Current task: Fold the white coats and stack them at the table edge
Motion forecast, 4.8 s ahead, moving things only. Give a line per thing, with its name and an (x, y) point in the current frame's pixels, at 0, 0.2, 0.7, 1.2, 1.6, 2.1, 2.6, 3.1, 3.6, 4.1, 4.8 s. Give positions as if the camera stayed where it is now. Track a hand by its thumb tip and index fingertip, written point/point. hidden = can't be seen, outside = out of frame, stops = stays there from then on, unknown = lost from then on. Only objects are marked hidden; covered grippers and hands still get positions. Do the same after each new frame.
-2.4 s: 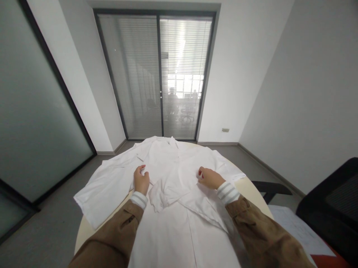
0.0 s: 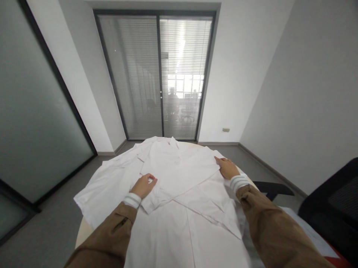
white lab coat: (182, 203) (182, 203) (183, 204) (185, 208) (183, 207) (182, 206) (180, 203) (176, 199) (176, 199) (180, 204) (182, 205)
left hand: (155, 180)/(155, 180) (156, 177)/(157, 178) (153, 186)/(152, 178) (158, 183)/(158, 174) (157, 183)/(159, 175) (158, 183)/(160, 178) (162, 186)/(163, 181) (160, 185)/(162, 183) (158, 184)/(161, 183) (156, 182)/(159, 181) (155, 183)/(156, 178)
right hand: (222, 166)/(215, 157) (222, 165)/(216, 156) (220, 166)/(218, 162) (216, 188)/(220, 192) (210, 182)/(212, 182) (204, 178)/(206, 166) (191, 165)/(189, 163) (178, 167)/(179, 167) (183, 161)/(180, 159) (206, 180)/(210, 182) (214, 180)/(217, 182)

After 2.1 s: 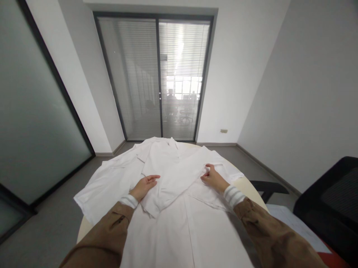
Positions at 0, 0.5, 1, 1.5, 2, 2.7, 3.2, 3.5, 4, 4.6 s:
white lab coat: (181, 204) (180, 201) (176, 198) (176, 198) (180, 202) (182, 203) (183, 205) (182, 205) (183, 211) (183, 204)
left hand: (159, 182)/(160, 177) (162, 185)/(163, 180) (160, 184)/(162, 182) (158, 182)/(161, 182) (156, 181)/(159, 180) (155, 182)/(156, 178) (155, 185)/(157, 179) (155, 185)/(157, 180) (150, 197)/(156, 189) (164, 156)/(167, 153)
right hand: (202, 177)/(205, 166) (190, 164)/(188, 162) (178, 166)/(178, 166) (182, 161)/(180, 159) (205, 179)/(209, 181) (213, 179)/(216, 181) (214, 178)/(216, 177) (206, 191)/(202, 178) (207, 208)/(203, 187) (195, 165)/(194, 159)

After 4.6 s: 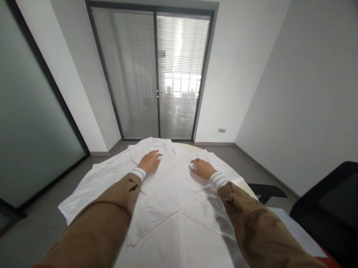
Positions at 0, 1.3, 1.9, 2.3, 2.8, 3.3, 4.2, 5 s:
white lab coat: (179, 213) (177, 198) (177, 200) (177, 201) (177, 201) (179, 204) (181, 210) (179, 202)
left hand: (159, 160)/(162, 156) (169, 149)/(170, 149) (165, 150)/(169, 150) (167, 154)/(168, 148) (172, 159)/(175, 157) (173, 164)/(174, 161) (171, 180)/(169, 180) (159, 203)/(161, 196)
right hand: (192, 170)/(191, 163) (187, 155)/(189, 145) (189, 151)/(187, 149) (187, 152)/(185, 150) (182, 160)/(181, 154) (203, 154)/(207, 151) (206, 162)/(206, 156) unknown

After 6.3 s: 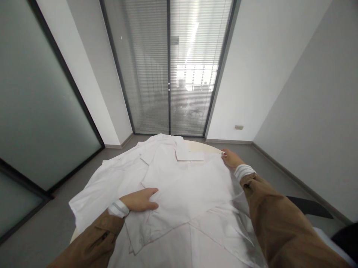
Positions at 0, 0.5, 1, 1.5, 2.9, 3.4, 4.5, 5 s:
white lab coat: (189, 213) (192, 222) (191, 226) (190, 229) (199, 240) (203, 247) (203, 253) (196, 238)
left hand: (157, 207)/(161, 196) (153, 217)/(155, 202) (158, 205)/(156, 200) (151, 194)/(149, 193) (189, 190)/(186, 182) outside/(172, 257) outside (170, 190)/(170, 181)
right hand: (223, 156)/(222, 151) (234, 171)/(236, 173) (237, 173)/(238, 177) (228, 177)/(228, 170) (188, 206)/(189, 183) (192, 205)/(185, 195) (193, 198)/(187, 195) (190, 201)/(184, 190)

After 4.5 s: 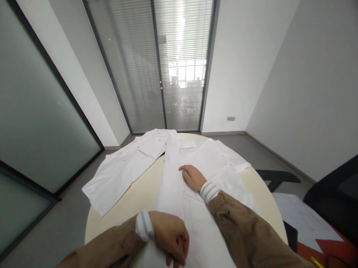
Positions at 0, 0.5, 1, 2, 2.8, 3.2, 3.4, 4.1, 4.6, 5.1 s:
white lab coat: (189, 203) (187, 199) (182, 194) (197, 203) (197, 203) (191, 202) (189, 201) (187, 202) (188, 205) (187, 208)
left hand: outside/(180, 265) (165, 169)/(165, 162) (163, 172)/(164, 165) (181, 206)/(187, 187) unknown
right hand: (183, 172)/(179, 171) (181, 174)/(177, 167) (171, 166)/(168, 158) (224, 156)/(227, 154) (211, 156)/(213, 153) (191, 161)/(192, 154) (186, 164)/(186, 158) (187, 176)/(183, 164) (187, 190)/(188, 178) (201, 221)/(191, 200)

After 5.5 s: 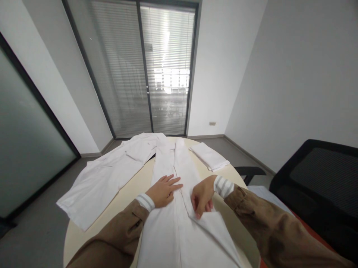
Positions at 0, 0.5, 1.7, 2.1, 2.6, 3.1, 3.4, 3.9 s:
white lab coat: (179, 205) (179, 205) (180, 202) (179, 202) (179, 202) (178, 203) (177, 201) (176, 198)
left hand: (170, 194)/(183, 186) (171, 194)/(182, 187) (191, 233)/(196, 222) (218, 266)/(220, 254) outside (205, 265)/(211, 260) (195, 254)/(202, 246) (184, 243)/(181, 232)
right hand: (199, 223)/(199, 215) (196, 245)/(184, 237) (188, 178)/(184, 177) (188, 179)/(184, 176) (188, 179)/(185, 176) (187, 172)/(184, 167) (186, 167)/(182, 162) (183, 173)/(182, 171)

